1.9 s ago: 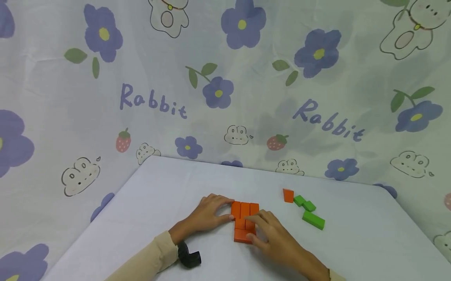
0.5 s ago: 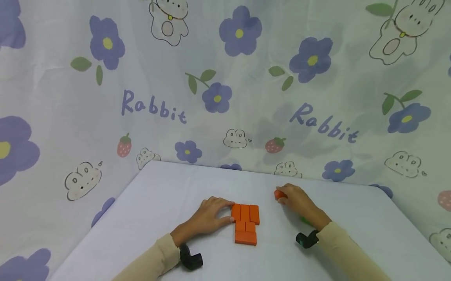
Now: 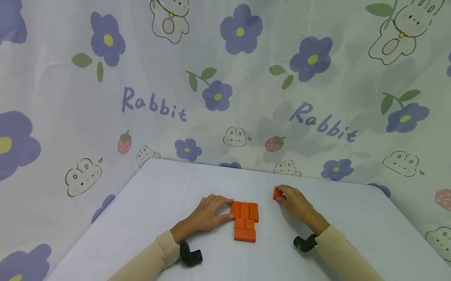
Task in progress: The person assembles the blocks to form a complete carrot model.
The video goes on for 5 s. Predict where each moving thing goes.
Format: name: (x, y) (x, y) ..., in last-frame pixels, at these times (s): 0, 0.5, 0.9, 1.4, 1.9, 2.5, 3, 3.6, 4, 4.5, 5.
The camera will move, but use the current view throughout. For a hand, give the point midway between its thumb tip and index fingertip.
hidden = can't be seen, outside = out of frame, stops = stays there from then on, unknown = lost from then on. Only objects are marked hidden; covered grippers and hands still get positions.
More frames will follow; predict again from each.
orange triangular block: (278, 194) (277, 194) (275, 195) (266, 207) (254, 227) (244, 242) stops
right hand: (274, 194) (274, 195) (273, 197) (264, 211) (253, 232) (244, 245) (243, 246) (261, 232) (319, 208) (310, 222) (313, 222)

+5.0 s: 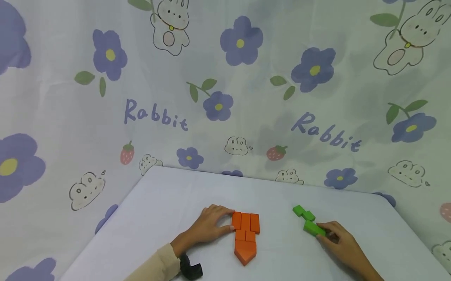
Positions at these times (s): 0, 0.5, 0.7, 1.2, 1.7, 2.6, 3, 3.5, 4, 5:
long green rectangular block: (314, 229) (289, 207) (268, 201) (249, 206) (248, 208) stops
right hand: (315, 234) (287, 210) (267, 205) (247, 207) (246, 208) (246, 210) (246, 209) (265, 198) (304, 199) (306, 216)

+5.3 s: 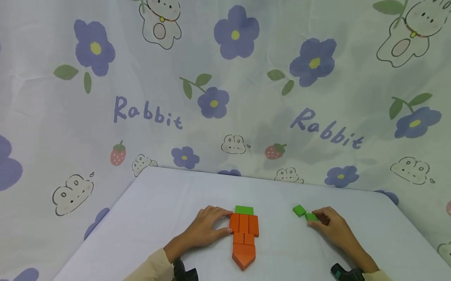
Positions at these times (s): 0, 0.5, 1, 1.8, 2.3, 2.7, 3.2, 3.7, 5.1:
small green square block: (311, 218) (309, 220) (310, 220) (287, 201) (260, 197) (257, 202) (256, 204) stops
right hand: (308, 220) (310, 221) (310, 223) (287, 205) (258, 201) (255, 205) (253, 208) (252, 209) (296, 201)

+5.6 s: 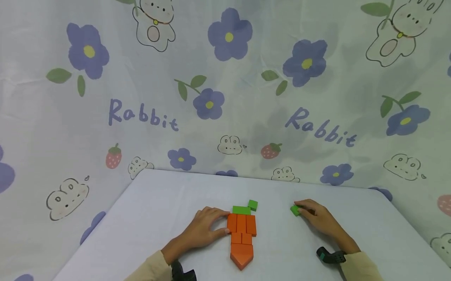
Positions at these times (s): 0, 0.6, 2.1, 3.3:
small green square block: (296, 210) (295, 207) (275, 192) (231, 200)
right hand: (294, 208) (293, 210) (274, 195) (228, 201)

